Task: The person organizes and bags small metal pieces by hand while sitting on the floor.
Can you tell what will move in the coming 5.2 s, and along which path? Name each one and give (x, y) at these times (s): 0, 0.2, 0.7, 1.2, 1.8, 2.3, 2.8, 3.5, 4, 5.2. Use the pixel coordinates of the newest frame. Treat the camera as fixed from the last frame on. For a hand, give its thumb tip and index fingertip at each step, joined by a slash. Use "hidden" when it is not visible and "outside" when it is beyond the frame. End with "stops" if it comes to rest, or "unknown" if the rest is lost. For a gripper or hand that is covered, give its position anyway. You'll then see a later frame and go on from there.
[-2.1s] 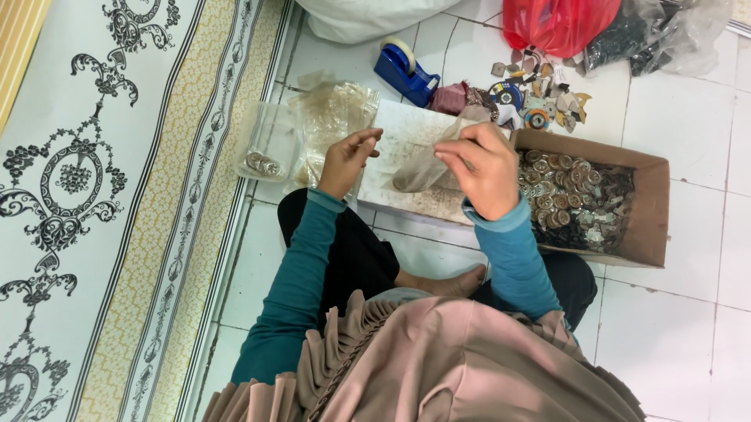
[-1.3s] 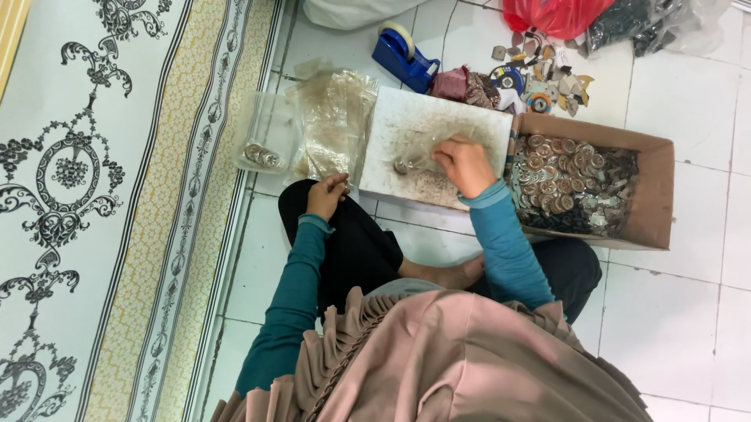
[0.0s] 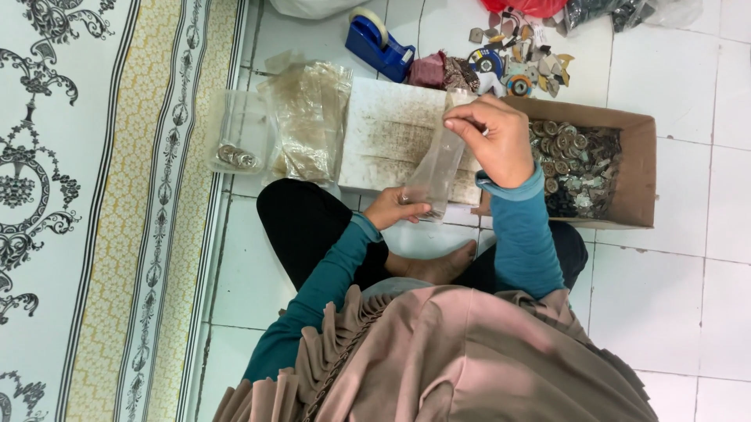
clear plastic bag of metal discs: (437, 170) (437, 171) (455, 119) (405, 152) (403, 152) (400, 154) (395, 155) (389, 150) (396, 154) (410, 168)
left hand: (429, 209)/(429, 196) (428, 201)/(428, 206) (422, 138)/(427, 123) (376, 126)/(386, 111) (371, 133)/(385, 118) (375, 128)/(383, 114) (389, 149)/(383, 113) (376, 137)/(364, 138) (390, 146)/(379, 146) (411, 148)/(396, 135)
right hand: (445, 119)/(445, 117) (463, 109)/(463, 106) (485, 135)/(485, 132) (430, 181)/(425, 180) (410, 148)/(413, 120) (421, 136)/(416, 125) (417, 147)/(411, 130) (397, 148)/(410, 154) (413, 139)/(419, 126) (429, 164)/(437, 133)

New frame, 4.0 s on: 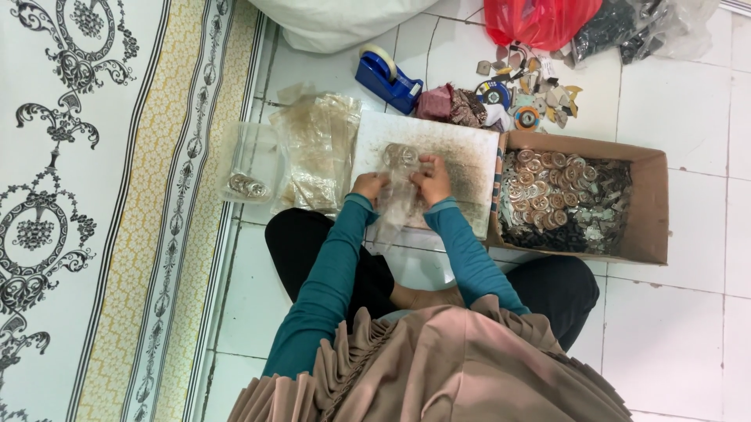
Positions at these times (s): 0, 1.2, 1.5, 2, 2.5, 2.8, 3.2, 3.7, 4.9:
clear plastic bag of metal discs: (399, 185) (413, 199) (411, 201) (416, 206) (409, 185) (408, 185) (412, 192) stops
left hand: (393, 178)/(382, 176) (414, 180)/(400, 166) (406, 187)/(399, 170) (416, 177)/(394, 167) (395, 172)/(381, 146) (401, 186)/(412, 162) (392, 208)/(403, 197) (390, 214)/(399, 210) (387, 226)/(408, 208)
right hand: (416, 172)/(422, 159) (431, 197)/(439, 166) (429, 189)/(443, 163) (430, 195)/(445, 161) (435, 186)/(440, 159) (420, 193)/(407, 177) (443, 229)/(427, 221) (415, 260)/(404, 247) (441, 233)/(429, 208)

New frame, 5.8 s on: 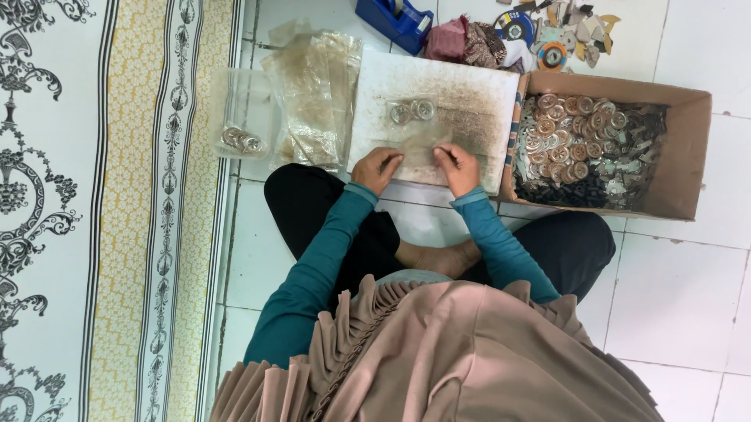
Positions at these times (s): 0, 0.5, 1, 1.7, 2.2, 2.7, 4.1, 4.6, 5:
left hand: (402, 157)/(401, 151) (393, 158)/(391, 131) (426, 185)/(416, 138) (423, 186)/(416, 140) (419, 185)/(414, 141) (407, 169)/(410, 142) (395, 149)/(392, 146) (389, 147)/(392, 132) (394, 152)/(402, 138)
right hand: (435, 150)/(435, 147) (431, 148)/(431, 126) (427, 150)/(424, 130) (430, 150)/(424, 125) (413, 149)/(402, 131) (418, 152)/(416, 132) (423, 143)/(434, 146) (420, 141)/(439, 148) (419, 139)/(439, 148)

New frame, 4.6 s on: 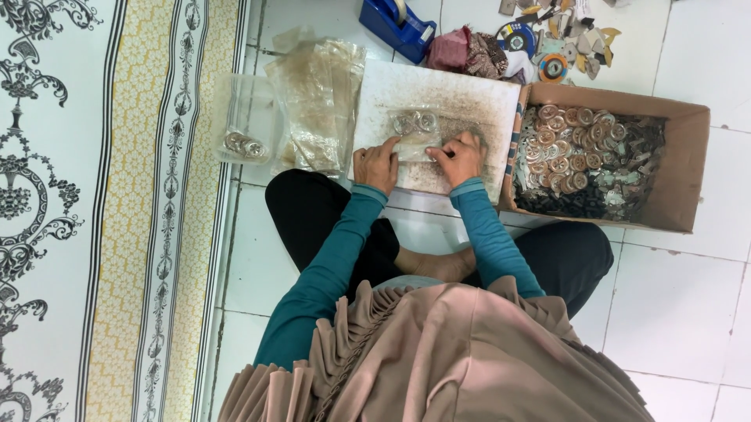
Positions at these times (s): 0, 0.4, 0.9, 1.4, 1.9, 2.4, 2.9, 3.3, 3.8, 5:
clear plastic bag of metal discs: (414, 135) (415, 133) (416, 135) (419, 131) (416, 126) (413, 127) (417, 125) (411, 122) (410, 117) (409, 115)
left hand: (394, 153)/(398, 138) (400, 158)/(408, 145) (411, 159)/(416, 152) (408, 155)/(416, 147) (401, 141)/(399, 136) (396, 121)/(389, 122) (401, 130)/(409, 117) (415, 151)/(414, 119) (414, 150)/(416, 115) (412, 146)/(412, 111)
right hand: (426, 148)/(445, 155) (424, 145)/(444, 155) (432, 139)/(446, 156) (423, 157)/(430, 140) (433, 133)/(440, 137) (431, 117)/(442, 122) (425, 116)/(441, 119) (424, 116)/(442, 123) (442, 81)/(445, 85) (420, 24)/(423, 27)

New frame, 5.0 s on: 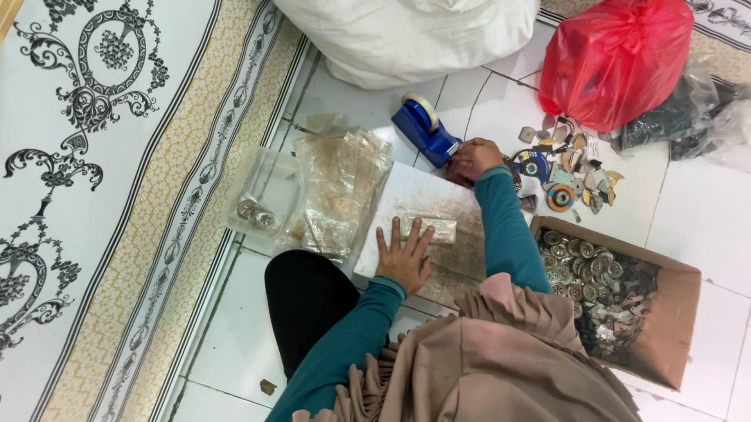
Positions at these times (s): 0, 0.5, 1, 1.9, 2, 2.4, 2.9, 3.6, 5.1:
clear plastic bag of metal discs: (429, 230) (430, 229) (431, 231) (427, 231) (427, 231) (424, 232) (424, 231) (434, 242) (260, 202)
left hand: (427, 259)/(433, 228) (427, 259)/(434, 228) (426, 260)/(435, 230) (433, 262)/(437, 236) (433, 261)/(438, 237) (432, 262)/(438, 237) (432, 263)/(437, 238) (428, 263)/(433, 238) (259, 221)/(254, 209)
right hand: (453, 148)/(454, 148) (461, 152)/(464, 153) (468, 157)/(472, 155) (436, 223)/(438, 220) (435, 222)/(435, 221) (434, 220)/(438, 218) (429, 218)/(454, 206) (440, 247)/(447, 233) (276, 200)/(274, 185)

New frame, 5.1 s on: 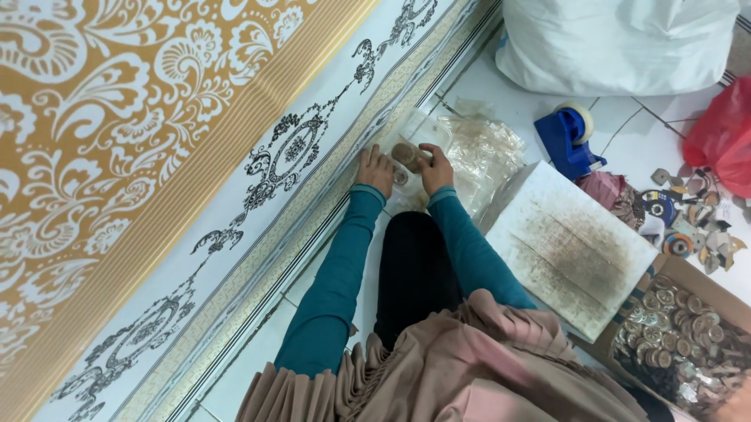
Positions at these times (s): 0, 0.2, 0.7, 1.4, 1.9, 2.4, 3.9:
stained white box: (570, 250) (570, 250) (570, 250) (570, 250) (563, 253) (560, 269) (556, 269)
pink cloth: (602, 188) (602, 188) (602, 188) (602, 188) (602, 188) (602, 188) (563, 238)
left hand: (391, 174)/(389, 162) (392, 176)/(388, 168) (399, 175)/(397, 170) (481, 208)/(480, 189) (503, 244)/(493, 211) (495, 264)/(481, 231) (545, 265)/(544, 250)
right hand: (419, 158)/(422, 144) (413, 173)/(415, 163) (420, 169)/(413, 164) (511, 225)/(513, 211) (570, 310)/(592, 305) (554, 331)/(574, 324) (568, 266)/(566, 262)

